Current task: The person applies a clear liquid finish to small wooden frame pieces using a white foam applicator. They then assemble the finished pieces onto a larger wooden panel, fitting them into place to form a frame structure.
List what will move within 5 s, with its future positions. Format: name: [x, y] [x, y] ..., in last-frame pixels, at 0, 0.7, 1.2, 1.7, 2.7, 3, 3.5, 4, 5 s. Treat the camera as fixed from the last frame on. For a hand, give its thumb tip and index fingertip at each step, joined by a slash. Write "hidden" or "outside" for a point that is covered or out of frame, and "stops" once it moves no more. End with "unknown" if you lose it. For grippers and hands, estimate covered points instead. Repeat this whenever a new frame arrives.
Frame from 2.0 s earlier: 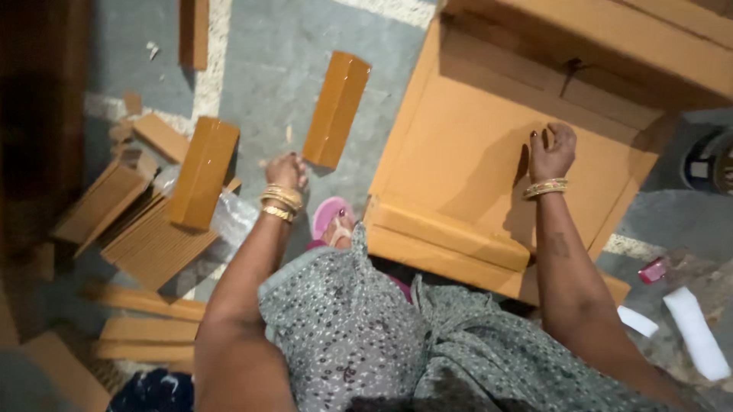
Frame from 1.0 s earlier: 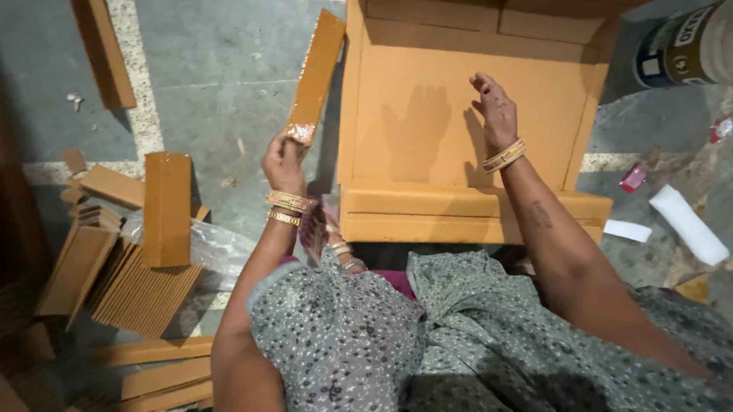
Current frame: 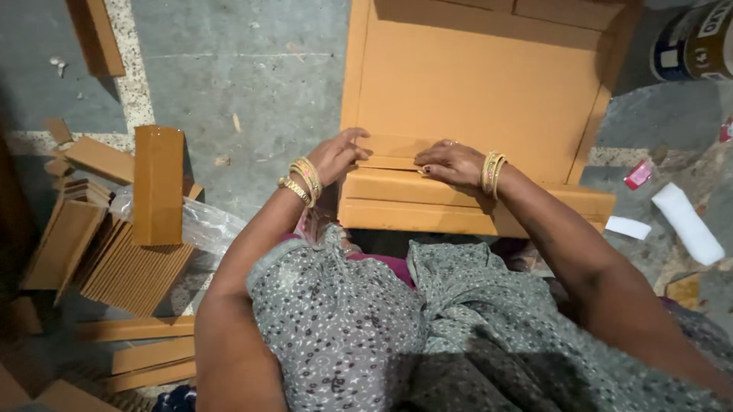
brown L-shaped angle strip: [401, 153] [405, 147] [422, 128] stops
brown L-shaped angle strip: [158, 185] [164, 159] [171, 162] [184, 141] [522, 134] [524, 132] [529, 139] [538, 142] [536, 142]
left hand: [353, 149]/[363, 137] [173, 171]/[131, 167] [184, 178]/[148, 171] [164, 138]/[159, 133] [478, 118]/[483, 108] [472, 128]/[475, 121] [491, 145]/[478, 147] [513, 184]/[484, 143] [509, 181]/[489, 129]
right hand: [427, 172]/[418, 163] [420, 173]/[415, 159] [550, 134]/[555, 117] [608, 182]/[607, 163] [586, 138]/[573, 129] [574, 134]/[555, 133] [554, 171]/[551, 157] [553, 179]/[548, 165] [549, 177]/[541, 158]

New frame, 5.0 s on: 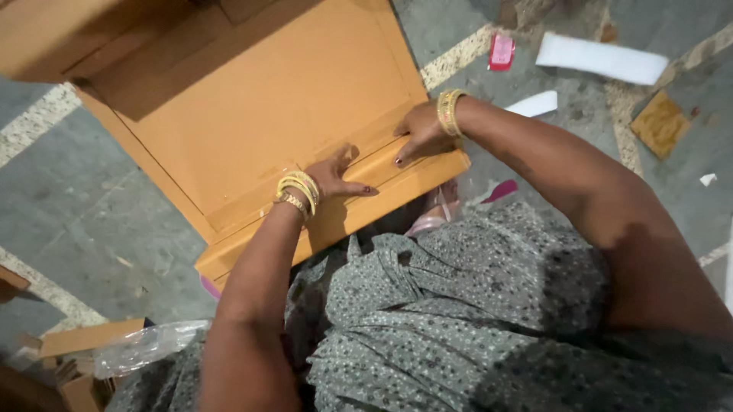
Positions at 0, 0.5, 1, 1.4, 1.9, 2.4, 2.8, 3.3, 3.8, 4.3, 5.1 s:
brown L-shaped angle strip: [249, 208] [242, 190] [238, 205] [230, 215] [234, 210] [241, 207] [240, 186] stops
brown L-shaped angle strip: [373, 137] [347, 131] [353, 143] [346, 148] [347, 146] [356, 150] [350, 130] stops
left hand: [370, 191]/[344, 141] [291, 224]/[264, 182] [289, 240]/[263, 200] [292, 246]/[270, 201] [286, 244]/[270, 201] [263, 265]/[248, 215] [172, 232]/[173, 222] [205, 221]/[192, 212] [208, 225]/[200, 215] [206, 216]/[188, 222] [190, 95]/[143, 69]
right hand: [401, 164]/[403, 137] [394, 166]/[388, 134] [363, 192]/[359, 159] [338, 205]/[329, 172] [343, 204]/[333, 171] [373, 203]/[359, 156] [402, 160]/[401, 130] [388, 113]/[409, 88] [393, 118]/[408, 99] [393, 111]/[412, 100] [300, 26]/outside

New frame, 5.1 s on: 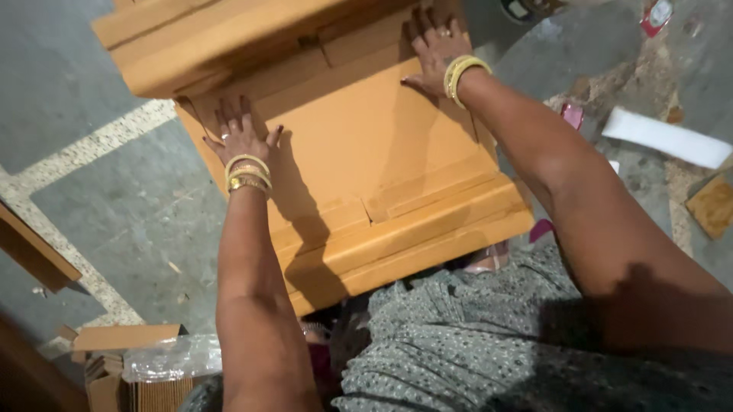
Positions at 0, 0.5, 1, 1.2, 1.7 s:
left hand: [282, 127]/[241, 96] [277, 117]/[245, 92] [293, 104]/[248, 65] [290, 106]/[256, 81] [284, 93]/[256, 84]
right hand: [406, 82]/[419, 36] [409, 63]/[433, 27] [358, 72]/[367, 40] [360, 77]/[354, 27] [363, 74]/[357, 21]

